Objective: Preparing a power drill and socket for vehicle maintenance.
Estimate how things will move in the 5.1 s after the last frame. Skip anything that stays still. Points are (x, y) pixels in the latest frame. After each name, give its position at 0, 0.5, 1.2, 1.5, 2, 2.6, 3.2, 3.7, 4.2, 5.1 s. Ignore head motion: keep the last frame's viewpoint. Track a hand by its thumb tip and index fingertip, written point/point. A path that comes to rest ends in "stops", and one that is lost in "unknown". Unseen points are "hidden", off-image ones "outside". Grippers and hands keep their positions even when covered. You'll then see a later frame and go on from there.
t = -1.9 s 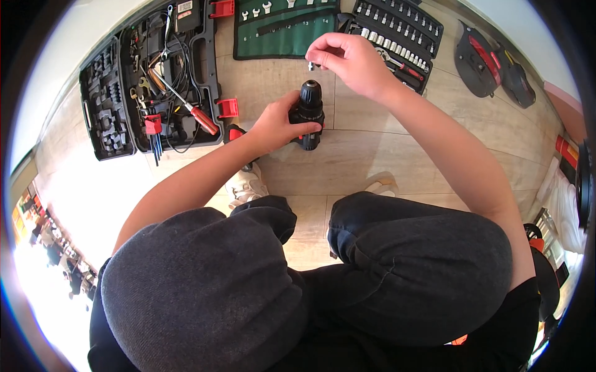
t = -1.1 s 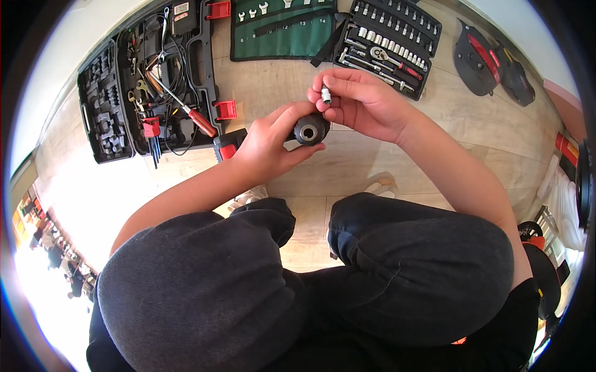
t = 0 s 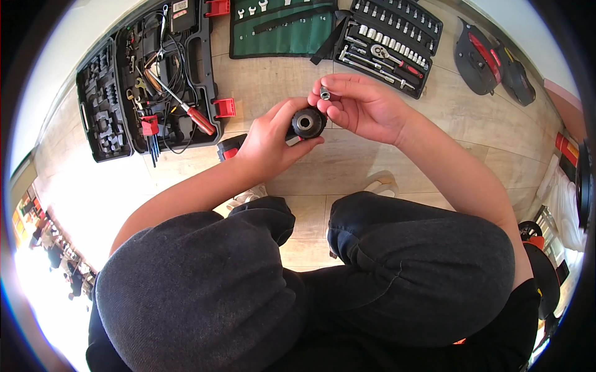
black and red cordless drill: (305, 125) (300, 121) (292, 110) (291, 107) (292, 106) (279, 99) (287, 100) (239, 126) stops
small chrome bit socket: (325, 94) (324, 94) (343, 93) (434, 50) (426, 47) (382, 51) (309, 63) (212, 102) (188, 107) (143, 120)
left hand: (319, 142)/(312, 103) (317, 138)/(307, 99) (297, 127)/(289, 97) (294, 123)/(288, 96) (293, 125)/(289, 94) (291, 88)/(274, 81) (293, 93)/(274, 86) (218, 115)/(230, 97) (178, 124)/(183, 119) (139, 128)/(139, 114)
right hand: (334, 77)/(318, 87) (330, 79)/(316, 91) (351, 80)/(345, 85) (434, 42)/(431, 46) (430, 40)/(423, 39) (384, 39)/(378, 42) (303, 52)/(299, 51) (210, 92)/(210, 88) (179, 64)/(182, 62) (147, 113)/(136, 112)

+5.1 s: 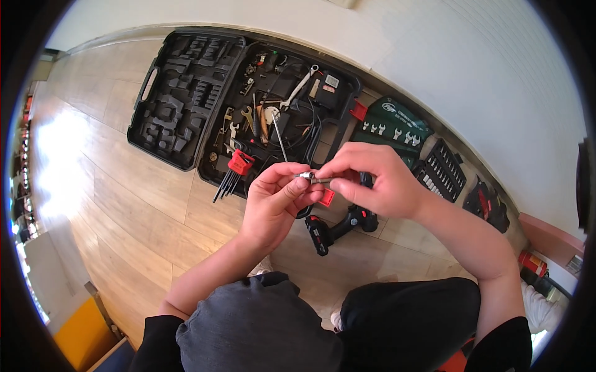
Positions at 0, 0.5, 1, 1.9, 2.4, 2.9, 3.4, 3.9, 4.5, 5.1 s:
small chrome bit socket: (306, 177) (334, 196) (341, 198) (342, 201) (343, 204) (340, 202) (336, 199) (331, 201) (339, 210) (341, 215)
long silver hex-shank bit: (323, 180) (365, 203) (370, 204) (370, 207) (368, 206) (368, 205) (365, 205) (387, 208) (354, 217) (356, 218)
left hand: (298, 180)/(304, 167) (323, 198)/(332, 186) (334, 201)/(340, 189) (342, 207)/(343, 190) (343, 212)/(342, 195) (343, 209)/(342, 191) (343, 207)/(339, 189) (330, 204)/(332, 191) (336, 215)/(340, 199) (338, 214)/(341, 205)
right hand: (337, 183)/(326, 173) (368, 205)/(362, 196) (370, 208)/(369, 199) (363, 212)/(372, 201) (365, 212)/(376, 198) (372, 207)/(380, 199) (368, 209)/(377, 202) (380, 214)/(391, 203) (364, 221)/(364, 211) (356, 226)/(366, 215)

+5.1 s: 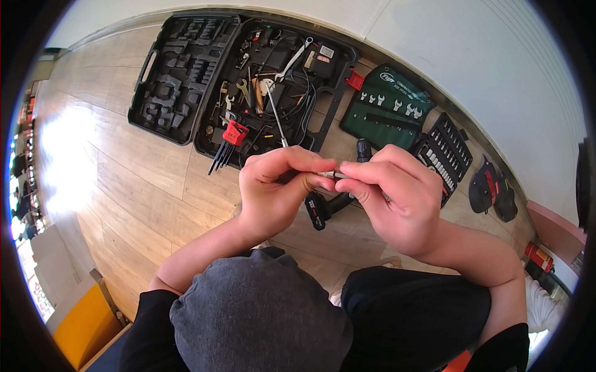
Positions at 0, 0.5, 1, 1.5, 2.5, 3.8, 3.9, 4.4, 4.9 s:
small chrome bit socket: (327, 174) (327, 168) (316, 170) (313, 175) (319, 177) (299, 193) (295, 192) (267, 183) (246, 175)
long silver hex-shank bit: (341, 175) (344, 171) (341, 176) (339, 179) (340, 180) (308, 195) (303, 192) (275, 181) (251, 170)
left hand: (324, 173)/(326, 163) (326, 170)/(329, 157) (305, 168)/(318, 156) (293, 172)/(313, 160) (318, 181)/(318, 167) (298, 194)/(305, 188) (294, 192)/(301, 188) (259, 181)/(262, 176) (248, 173)/(254, 168)
right hand: (342, 185)/(351, 169) (344, 182)/(349, 161) (351, 181)/(357, 172) (353, 183)/(363, 172) (349, 192)/(363, 179) (312, 196)/(314, 207) (307, 194)/(309, 204) (263, 179)/(272, 182) (257, 171)/(259, 167)

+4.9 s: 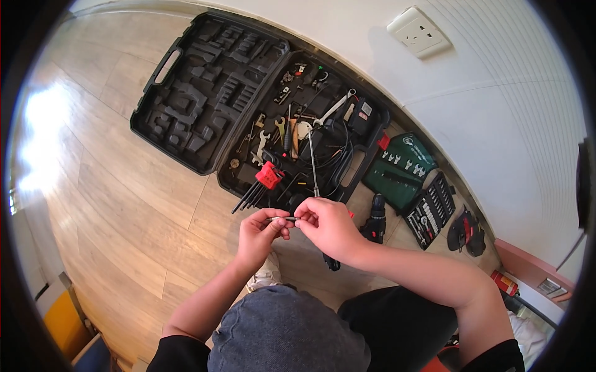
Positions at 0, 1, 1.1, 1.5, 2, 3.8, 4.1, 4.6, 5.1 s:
small chrome bit socket: (277, 219) hidden hidden hidden hidden (288, 199) (286, 198) (283, 207) (288, 214)
long silver hex-shank bit: (292, 219) hidden hidden hidden (326, 148) hidden hidden hidden hidden
dark metal socket adapter shank: hidden hidden hidden hidden hidden (306, 196) (312, 203) (296, 213) (310, 217)
left hand: (281, 218)/(285, 213) (285, 212)/(287, 216) (285, 212)/(287, 217) (280, 213)/(286, 215) (247, 189)/(252, 169) (274, 199)/(284, 186) (276, 199)/(282, 186) (280, 209)/(276, 197) (288, 219)/(278, 207)
right hand: (298, 221)/(299, 217) (294, 232)/(303, 229) (293, 233)/(302, 230) (290, 235)/(296, 232) (331, 153)/(336, 151) (319, 200)/(302, 195) (308, 210)/(303, 196) (305, 214)/(299, 205) (302, 220)/(299, 210)

